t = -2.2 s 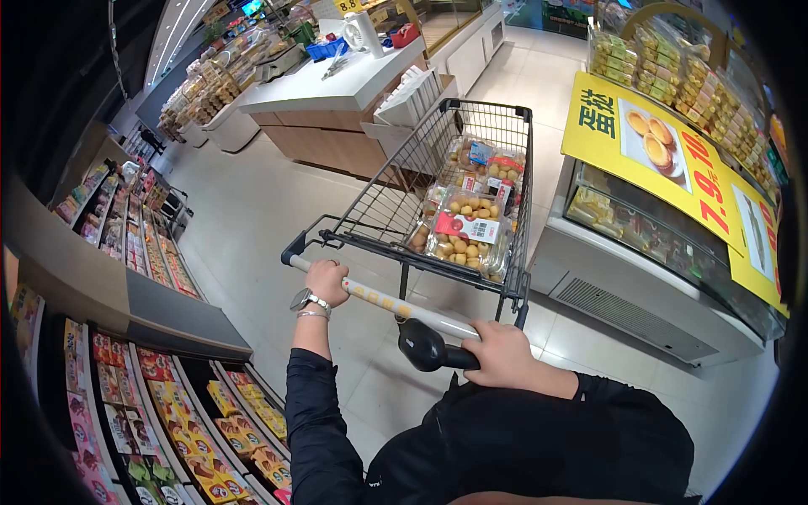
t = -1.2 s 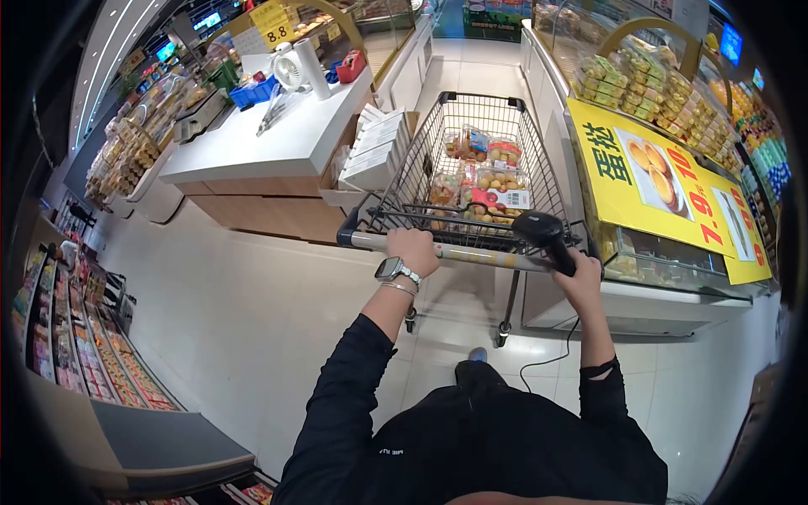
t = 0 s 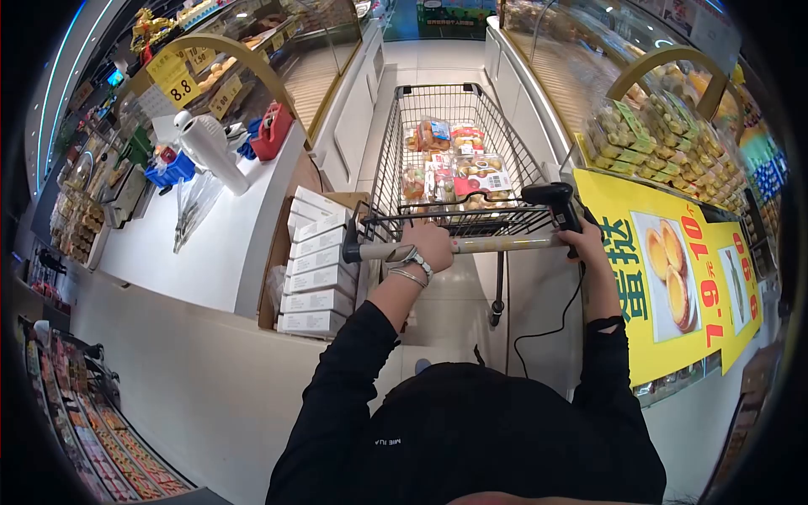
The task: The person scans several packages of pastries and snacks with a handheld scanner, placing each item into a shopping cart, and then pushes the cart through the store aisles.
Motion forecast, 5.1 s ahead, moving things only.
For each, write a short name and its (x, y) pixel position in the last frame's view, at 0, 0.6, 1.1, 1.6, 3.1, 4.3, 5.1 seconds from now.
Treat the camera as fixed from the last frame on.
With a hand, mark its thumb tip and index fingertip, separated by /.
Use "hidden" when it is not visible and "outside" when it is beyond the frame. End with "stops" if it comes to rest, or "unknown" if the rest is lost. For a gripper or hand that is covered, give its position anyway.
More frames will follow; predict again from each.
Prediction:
black wire shopping cart: (448, 174) (457, 81) (449, 44) (422, 23) outside outside outside
black handheld barcode scanner: (555, 203) (523, 100) (493, 55) (465, 30) outside outside outside
left hand: (442, 251)/(438, 242) (447, 131)/(438, 132) (435, 80)/(428, 81) (414, 47)/(410, 49) outside outside outside
right hand: (561, 232)/(561, 223) (529, 121)/(532, 118) (501, 71)/(504, 67) (467, 40)/(473, 36) (451, 0)/outside outside outside

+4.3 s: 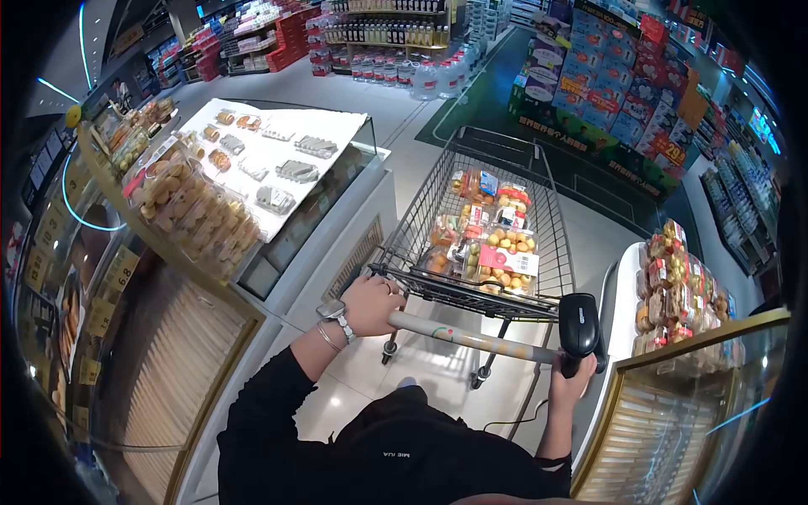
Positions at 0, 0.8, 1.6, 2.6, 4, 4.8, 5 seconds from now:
black wire shopping cart: (484, 234) (483, 115) (464, 73) (406, 47) (382, 47) stops
black handheld barcode scanner: (577, 330) (573, 137) (526, 67) (455, 25) (428, 23) (428, 29) (407, 27)
left hand: (394, 325)/(394, 309) (472, 154)/(465, 153) (480, 85)/(473, 88) (430, 45)/(428, 47) (408, 42)/(405, 43) (411, 53)/(407, 54) (410, 50)/(406, 52)
right hand: (557, 359)/(571, 347) (572, 160)/(574, 153) (532, 79)/(534, 74) (459, 33)/(460, 31) (437, 28)/(435, 26) (437, 35)/(435, 33) (419, 33)/(414, 34)

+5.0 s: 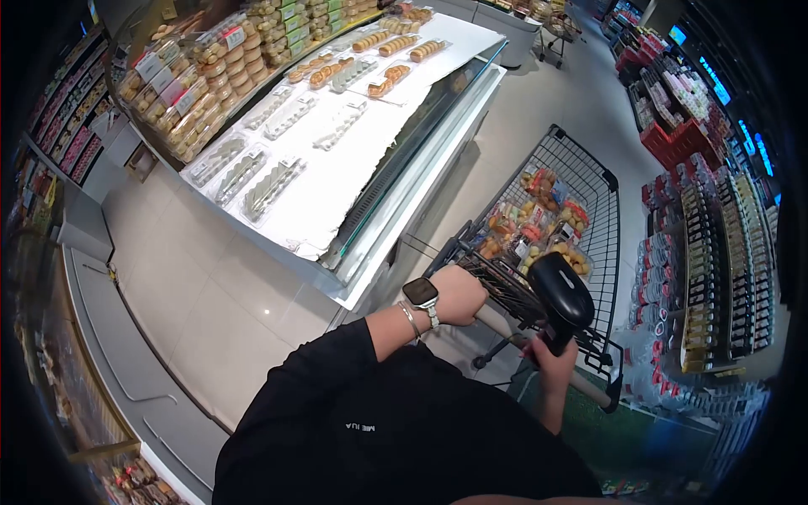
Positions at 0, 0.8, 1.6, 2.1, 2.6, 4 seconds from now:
black handheld barcode scanner: (562, 299) (439, 187) (426, 158) (328, 145) (333, 121) (328, 108)
clear pack of green pastry slices: (271, 187) (275, 183) (282, 179) (286, 202) (283, 203) (269, 201)
left hand: (469, 313)/(465, 302) (238, 197)/(234, 185) (243, 180)/(236, 173) (219, 185)/(221, 175) (198, 201)/(206, 183) (208, 208)/(215, 193)
right hand: (533, 339)/(539, 324) (418, 229)/(430, 222) (394, 188)/(409, 188) (300, 184)/(316, 171) (293, 177)/(323, 146) (286, 162)/(311, 128)

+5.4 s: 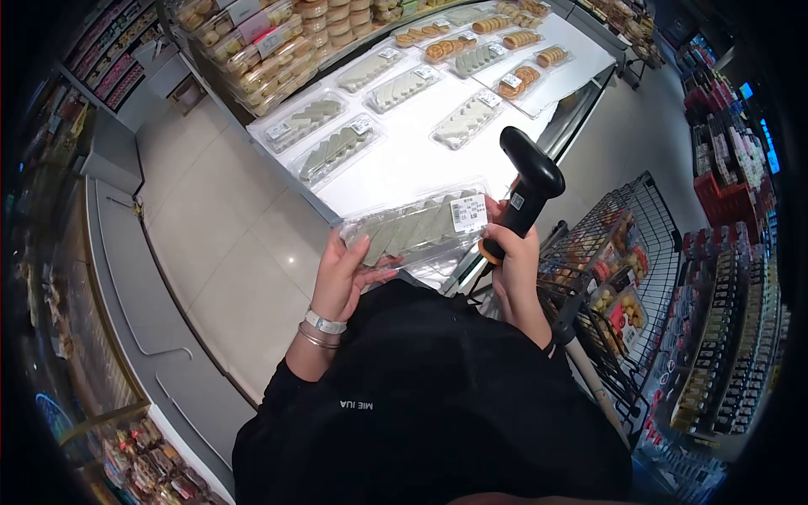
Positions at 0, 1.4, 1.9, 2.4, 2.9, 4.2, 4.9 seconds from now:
black wire shopping cart: (609, 284) (609, 284) (609, 284) (609, 284) (601, 281) (639, 205) (657, 165)
black handheld barcode scanner: (529, 179) (423, 162) (404, 176) (584, 323) (644, 415) (698, 281) (716, 219)
clear pack of green pastry slices: (414, 231) (372, 173) (370, 177) (383, 170) stops
left hand: (365, 238)/(362, 218) (342, 195)/(323, 172) (339, 200)/(320, 175) (380, 268)/(388, 226) (590, 365)/(603, 354) (663, 232)/(660, 227) (696, 202)/(696, 191)
right hand: (490, 229)/(501, 198) (426, 179)/(418, 180) (394, 203)/(401, 191) (567, 380)/(565, 359) (622, 432)/(640, 422) (687, 301)/(695, 289) (713, 236)/(713, 230)

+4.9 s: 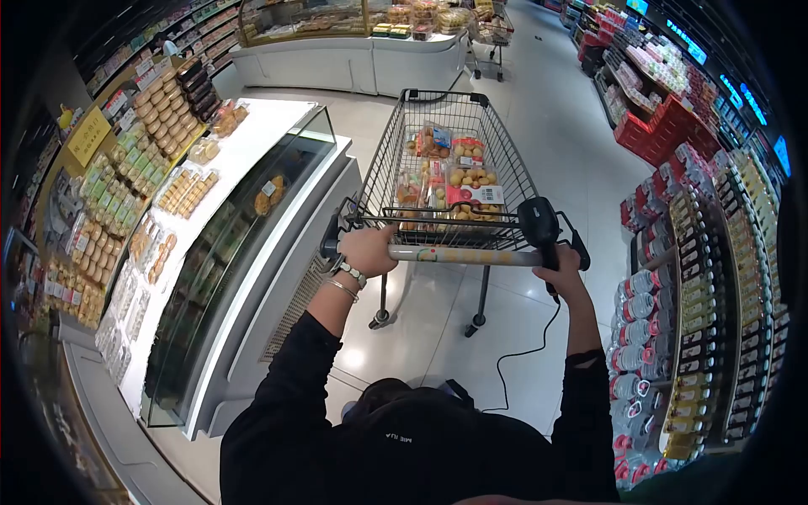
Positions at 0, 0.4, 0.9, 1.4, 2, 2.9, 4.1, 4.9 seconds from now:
black wire shopping cart: (448, 179) (450, 146) (447, 122) (446, 104) (437, 84) (382, 60) (339, 51) (304, 53)
black handheld barcode scanner: (539, 227) (559, 152) (553, 93) (545, 64) (523, 43) (450, 12) (393, 2) (349, 3)
left hand: (392, 256)/(394, 229) (456, 192)/(446, 195) (490, 134)/(484, 136) (512, 96)/(506, 99) (505, 70)/(499, 70) (436, 33)/(431, 36) (380, 20)/(377, 22) (333, 20)/(330, 22)
right hand: (534, 274)/(541, 253) (562, 184)/(563, 176) (559, 112)/(559, 109) (554, 80)/(551, 75) (535, 57)/(529, 51) (461, 20)/(457, 17) (404, 6)/(398, 2) (358, 7)/(352, 3)

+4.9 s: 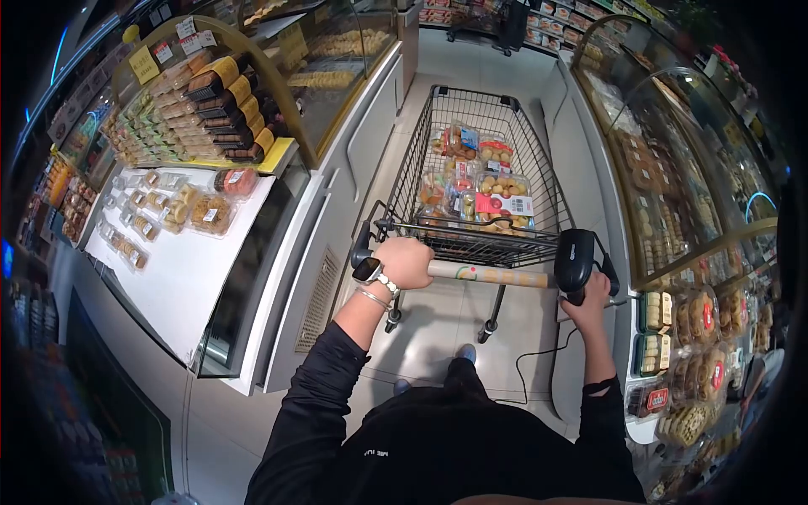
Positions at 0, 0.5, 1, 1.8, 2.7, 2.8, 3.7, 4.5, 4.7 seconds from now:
black wire shopping cart: (473, 187) (515, 112) (504, 75) (487, 50) (555, 80) (557, 83) (575, 154) (575, 217) (581, 236)
black handheld barcode scanner: (574, 263) (581, 164) (552, 112) (533, 81) (605, 107) (608, 110) (639, 169) (634, 194) (633, 196)
left hand: (423, 275)/(419, 267) (472, 176)/(463, 173) (452, 122)/(444, 120) (450, 84)/(446, 84) (567, 133)/(562, 135) (572, 139)/(567, 141) (629, 241)/(624, 245) (643, 292)/(640, 298) (649, 293)/(646, 297)
right hand: (562, 302)/(576, 273) (579, 193)/(586, 175) (554, 134)/(560, 121) (537, 98)/(542, 86) (614, 125)/(610, 112) (617, 128)/(613, 115) (657, 180)/(647, 169) (654, 193)/(641, 188) (652, 193)/(641, 189)

